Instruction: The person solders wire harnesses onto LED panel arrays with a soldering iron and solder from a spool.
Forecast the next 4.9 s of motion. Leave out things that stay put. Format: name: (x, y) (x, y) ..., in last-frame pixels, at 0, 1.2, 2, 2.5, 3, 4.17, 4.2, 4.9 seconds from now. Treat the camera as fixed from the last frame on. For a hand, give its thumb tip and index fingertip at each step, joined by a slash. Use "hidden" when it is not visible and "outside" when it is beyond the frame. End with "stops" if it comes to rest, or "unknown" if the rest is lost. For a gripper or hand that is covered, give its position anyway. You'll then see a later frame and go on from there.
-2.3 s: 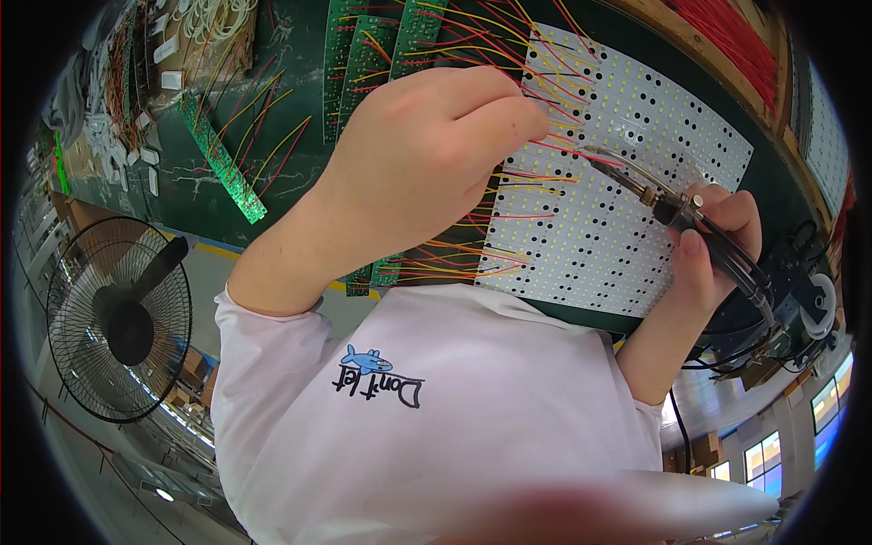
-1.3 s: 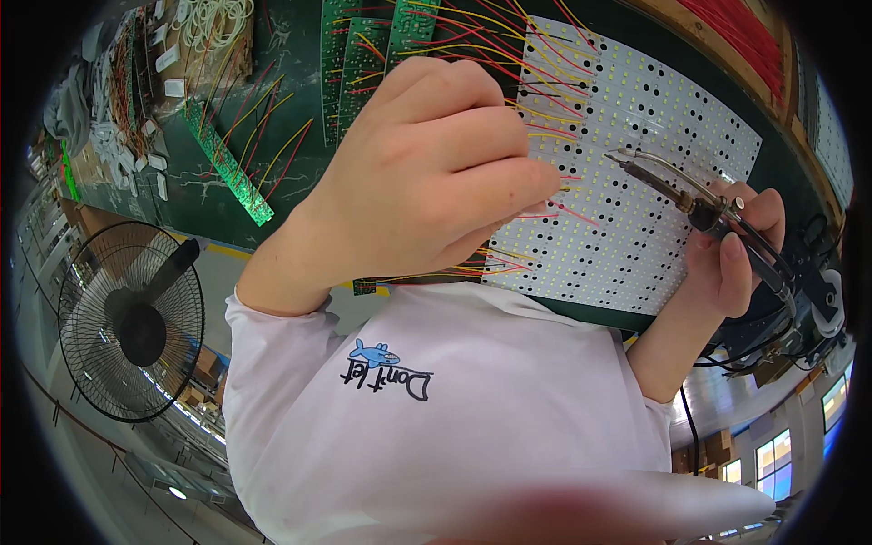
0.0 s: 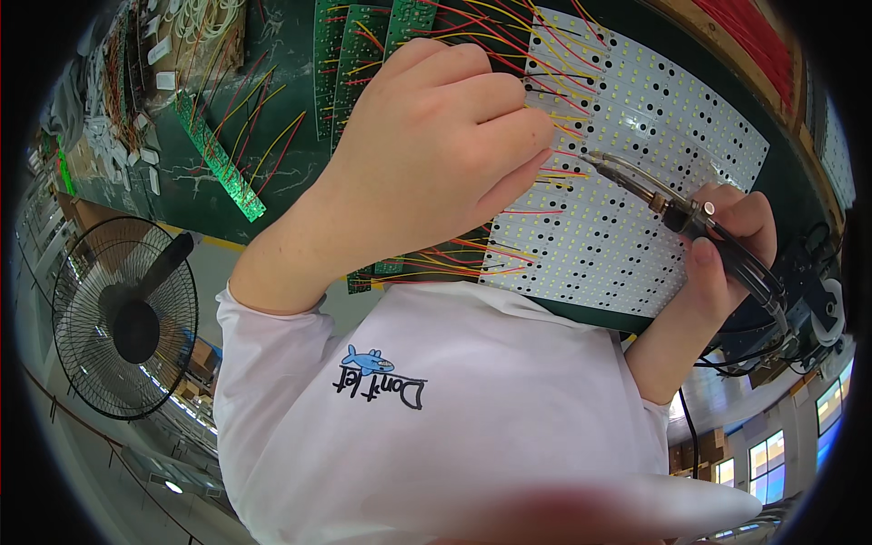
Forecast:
soldering iron with solder feeder: (684, 217) (712, 219) (722, 229) (699, 229) (686, 223) (682, 222) (683, 224) (707, 227)
left hand: (524, 153)/(528, 145) (492, 177)/(518, 166) (512, 166)/(519, 160) (511, 158)/(521, 153) unknown
right hand: (700, 245)/(723, 237) (737, 247)/(741, 235) (749, 261)/(752, 245) (716, 258)/(732, 243) (704, 257)/(726, 240) (697, 255)/(723, 240) (698, 256)/(724, 239) (731, 261)/(743, 239)

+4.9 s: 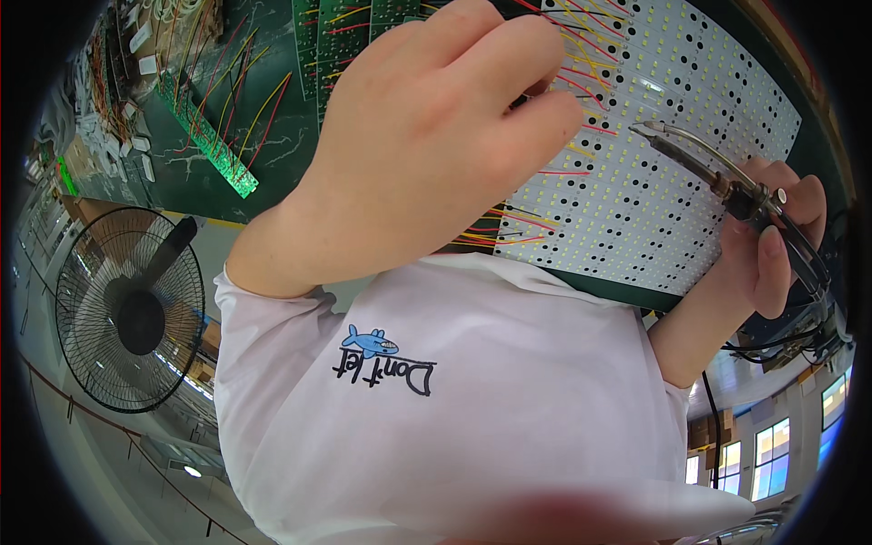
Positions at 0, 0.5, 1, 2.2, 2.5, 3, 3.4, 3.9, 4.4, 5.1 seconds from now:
soldering iron with solder feeder: (743, 200) (742, 199) (738, 205) (717, 198) (714, 199) (748, 204) (781, 219) (764, 199) (752, 191) (726, 215)
left hand: (519, 125)/(557, 114) (534, 119)/(534, 103) (515, 116)/(522, 97) (551, 116)/(568, 111) (547, 114)/(568, 111) (543, 106)/(561, 101) (411, 159)/(459, 157) (523, 138)/(536, 125) (515, 136)/(521, 132) (530, 138)/(531, 125)
right hand: (768, 241)/(779, 218) (766, 239)/(779, 215) (760, 238)/(774, 221) (736, 237)/(759, 217) (735, 238)/(757, 219) (773, 238)/(782, 212) (809, 257)/(820, 211) (784, 227)/(792, 233) (778, 219)/(782, 215) (747, 246)/(763, 233)

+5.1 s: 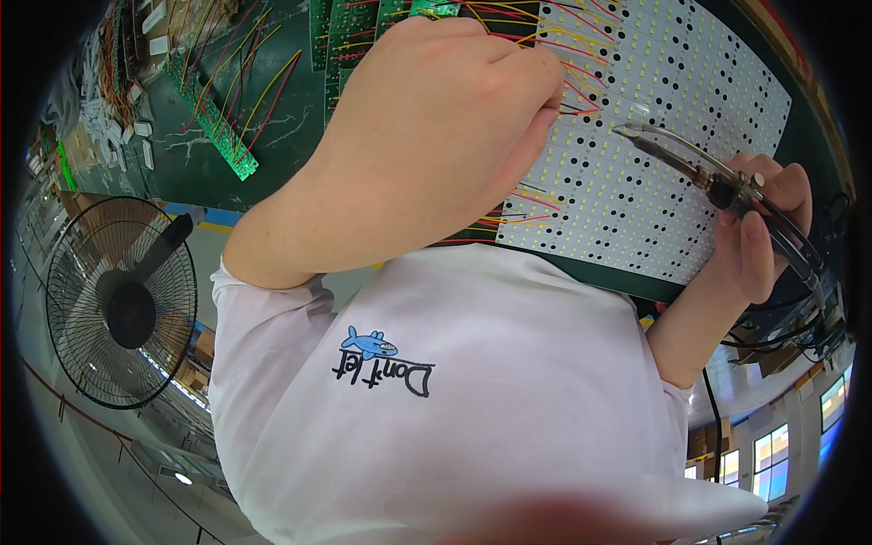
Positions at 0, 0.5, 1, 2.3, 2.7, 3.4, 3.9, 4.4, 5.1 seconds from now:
soldering iron with solder feeder: (726, 191) (713, 183) (709, 179) (726, 194) (730, 195) (730, 195) (732, 195) (710, 192) (707, 188)
right hand: (749, 217)/(762, 208) (737, 206)/(755, 204) (730, 210)/(753, 202) (749, 223)/(762, 209) (756, 226)/(767, 209) (753, 226)/(766, 209) (755, 228)/(766, 209) (731, 227)/(751, 208) (729, 219)/(750, 203)

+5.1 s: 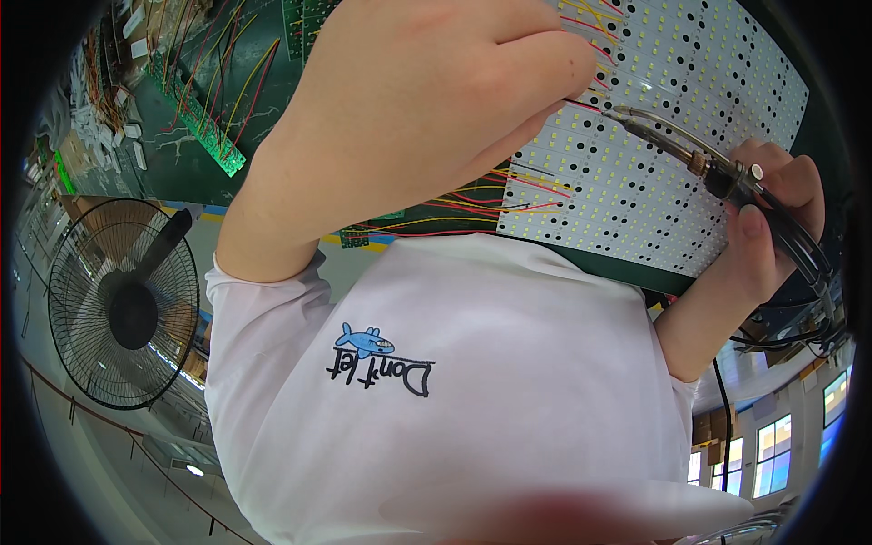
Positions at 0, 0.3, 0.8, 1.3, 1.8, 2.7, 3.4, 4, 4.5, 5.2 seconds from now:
soldering iron with solder feeder: (723, 180) (750, 187) (760, 171) (760, 180) (733, 191) (718, 185) (739, 192) (735, 196) (719, 198) (716, 194)
left hand: (557, 93)/(568, 73) (546, 94)/(558, 71) (471, 181)/(493, 156) (503, 148)/(511, 130) (503, 119)/(505, 103) (501, 119)/(508, 97) (530, 133)/(569, 116) (530, 128)/(521, 116) (534, 125)/(527, 114) (529, 119)/(524, 111)
right hand: (747, 215)/(768, 198) (775, 225)/(785, 202) (786, 203)/(784, 185) (790, 221)/(793, 204) (757, 228)/(772, 210) (742, 222)/(764, 207) (764, 227)/(774, 211) (758, 229)/(772, 215) (742, 232)/(766, 217) (738, 222)/(763, 216)

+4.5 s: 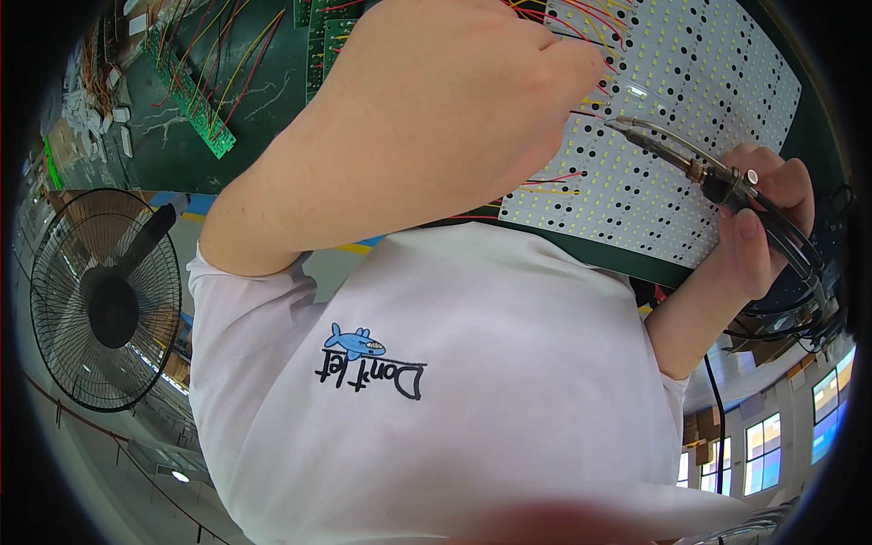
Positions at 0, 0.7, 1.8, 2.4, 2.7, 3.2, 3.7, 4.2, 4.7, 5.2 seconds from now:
soldering iron with solder feeder: (719, 185) (717, 181) (759, 166) (770, 163) (773, 171) (736, 197) (714, 195) (703, 183) (725, 192) (717, 198)
left hand: (544, 105)/(540, 92) (540, 99)/(537, 89) (422, 31)/(393, 21) outside (518, 136)/(520, 127) (539, 110)/(545, 104) (529, 107)/(542, 110) (528, 106)/(541, 109) (531, 110)/(544, 110) (538, 126)/(556, 128)
right hand: (744, 216)/(764, 204) (740, 206)/(761, 202) (785, 196)/(783, 189) (793, 191)/(794, 194) (796, 204)/(798, 197) (761, 229)/(762, 221) (736, 222)/(744, 214) (721, 209)/(739, 207) (749, 225)/(756, 211) (743, 227)/(753, 217)

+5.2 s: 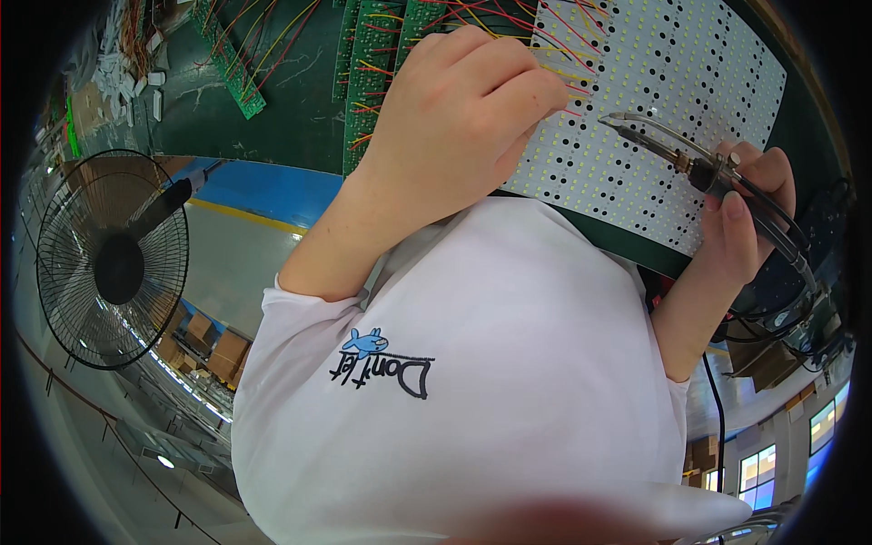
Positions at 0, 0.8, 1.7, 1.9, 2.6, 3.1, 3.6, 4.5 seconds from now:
soldering iron with solder feeder: (706, 173) (691, 167) (722, 162) (722, 159) (721, 137) (718, 138) (713, 135) (761, 143)
green circuit board strip with wires: (229, 60) (229, 60) (229, 60) (229, 60) (236, 40) (239, 38) (241, 31) (371, 121)
left hand: (536, 106)/(550, 104) (538, 101)/(554, 99) (515, 98)/(532, 87) (336, 3)/outside (218, 33)/(221, 23) (229, 38)/(233, 17) (244, 14)/(238, 13) (390, 133)/(359, 44)
right hand: (730, 194)/(744, 195) (710, 187)/(728, 187) (747, 189)/(750, 175) (749, 183)/(752, 176) (743, 152)/(750, 158) (743, 157)/(749, 160) (738, 162)/(744, 158) (780, 172)/(782, 164)

